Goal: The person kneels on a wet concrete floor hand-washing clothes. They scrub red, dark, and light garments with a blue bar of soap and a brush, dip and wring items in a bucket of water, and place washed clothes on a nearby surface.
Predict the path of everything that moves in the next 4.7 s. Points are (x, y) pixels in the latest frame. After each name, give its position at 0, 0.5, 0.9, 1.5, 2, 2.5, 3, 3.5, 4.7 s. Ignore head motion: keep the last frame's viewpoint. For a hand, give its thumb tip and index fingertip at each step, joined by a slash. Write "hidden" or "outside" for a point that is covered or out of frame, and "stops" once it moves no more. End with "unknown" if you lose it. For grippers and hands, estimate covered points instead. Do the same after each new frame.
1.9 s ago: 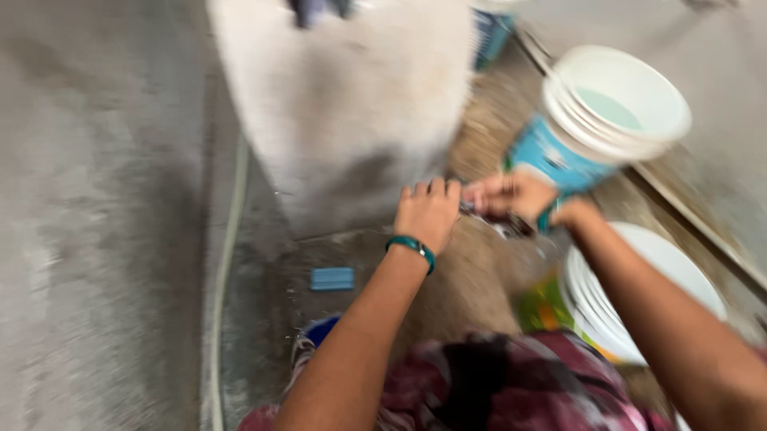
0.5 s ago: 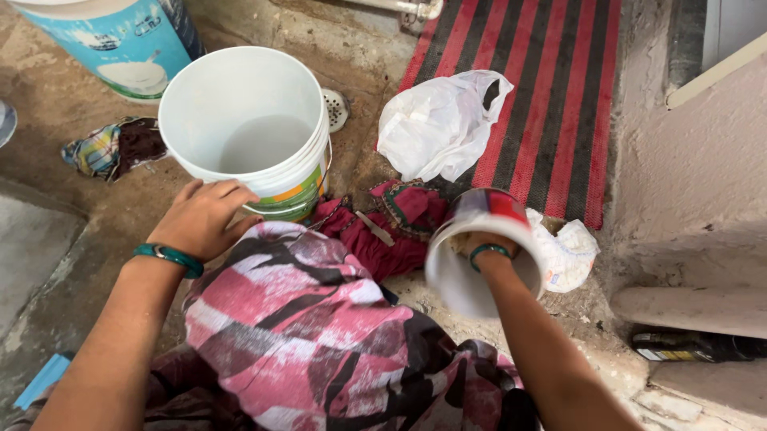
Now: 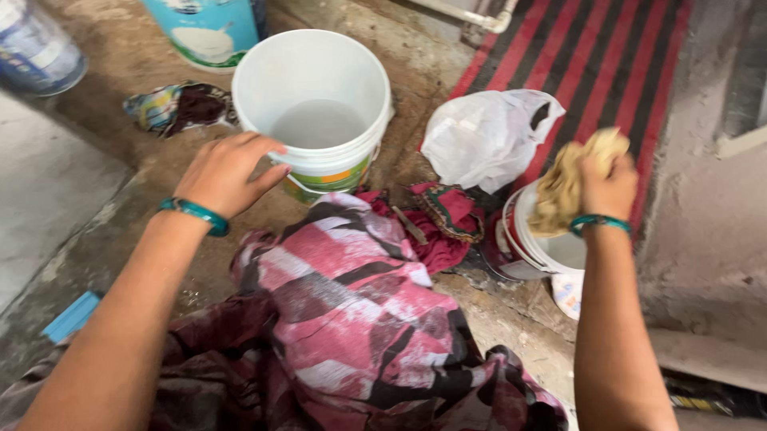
mustard yellow shorts: (572, 182) (261, 134) (246, 154) (276, 155) (302, 154) (253, 173) (247, 83) (347, 133) (151, 61)
small beige strip of scrap: (410, 225) (410, 225) (416, 222) (451, 184) hidden hidden hidden hidden hidden
left hand: (284, 170)/(280, 151) (262, 163)/(246, 109) (234, 160)/(217, 128) (263, 152)/(249, 123) (278, 148)/(266, 118) (240, 152)/(226, 129) (196, 99)/(155, 44) (209, 178)/(188, 145) (147, 214)/(130, 200)
right hand: (584, 158)/(594, 148) (352, 141)/(340, 110) (420, 239)/(424, 231) (459, 189)/(453, 182) (598, 309)/(603, 311) outside (267, 37)/(257, 7) (358, 138)/(347, 106) outside/(111, 13)

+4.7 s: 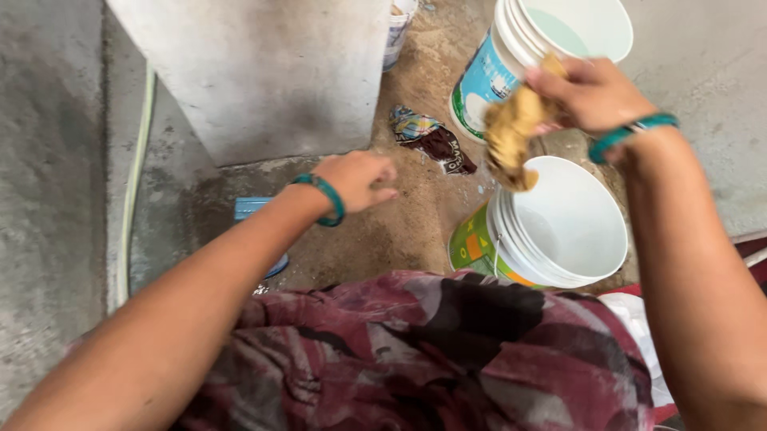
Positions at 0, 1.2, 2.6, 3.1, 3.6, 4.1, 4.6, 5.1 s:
mustard yellow shorts: (515, 129) (338, 150) (333, 155) (345, 183) (342, 167) (359, 190) (377, 144) (380, 169)
left hand: (394, 197)/(387, 178) (344, 112)/(340, 113) (278, 119)/(279, 115) (284, 124)/(285, 119) (296, 125)/(285, 131) (286, 135)/(291, 131) (342, 111)/(346, 104) (341, 107)/(351, 106)
right hand: (528, 75)/(521, 90) (362, 163)/(366, 138) (373, 131)/(370, 129) (386, 170)/(383, 139) (385, 139)/(382, 140) (414, 167)/(410, 153) (438, 102)/(431, 99) (438, 140)/(440, 129)

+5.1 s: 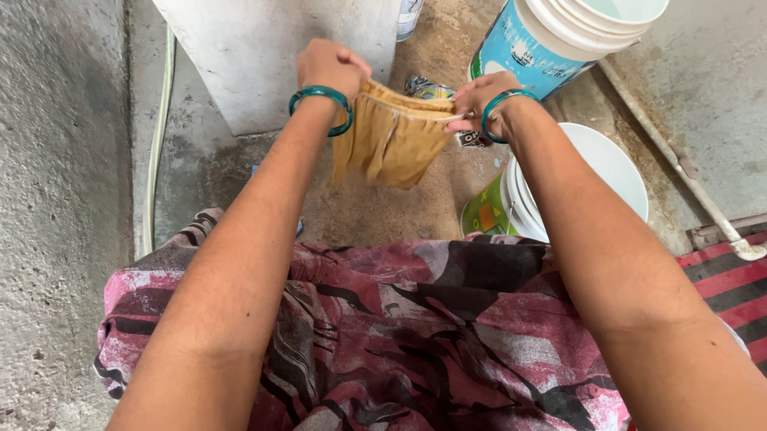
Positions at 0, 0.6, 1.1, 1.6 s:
mustard yellow shorts: (393, 138) (399, 150) (385, 191) (397, 198)
left hand: (353, 71)/(364, 69) (361, 159)/(362, 154) (356, 222)/(349, 216) (378, 228)/(362, 199)
right hand: (452, 106)/(454, 94) (447, 184)/(446, 162) (421, 225)/(421, 215) (265, 203)/(241, 183)

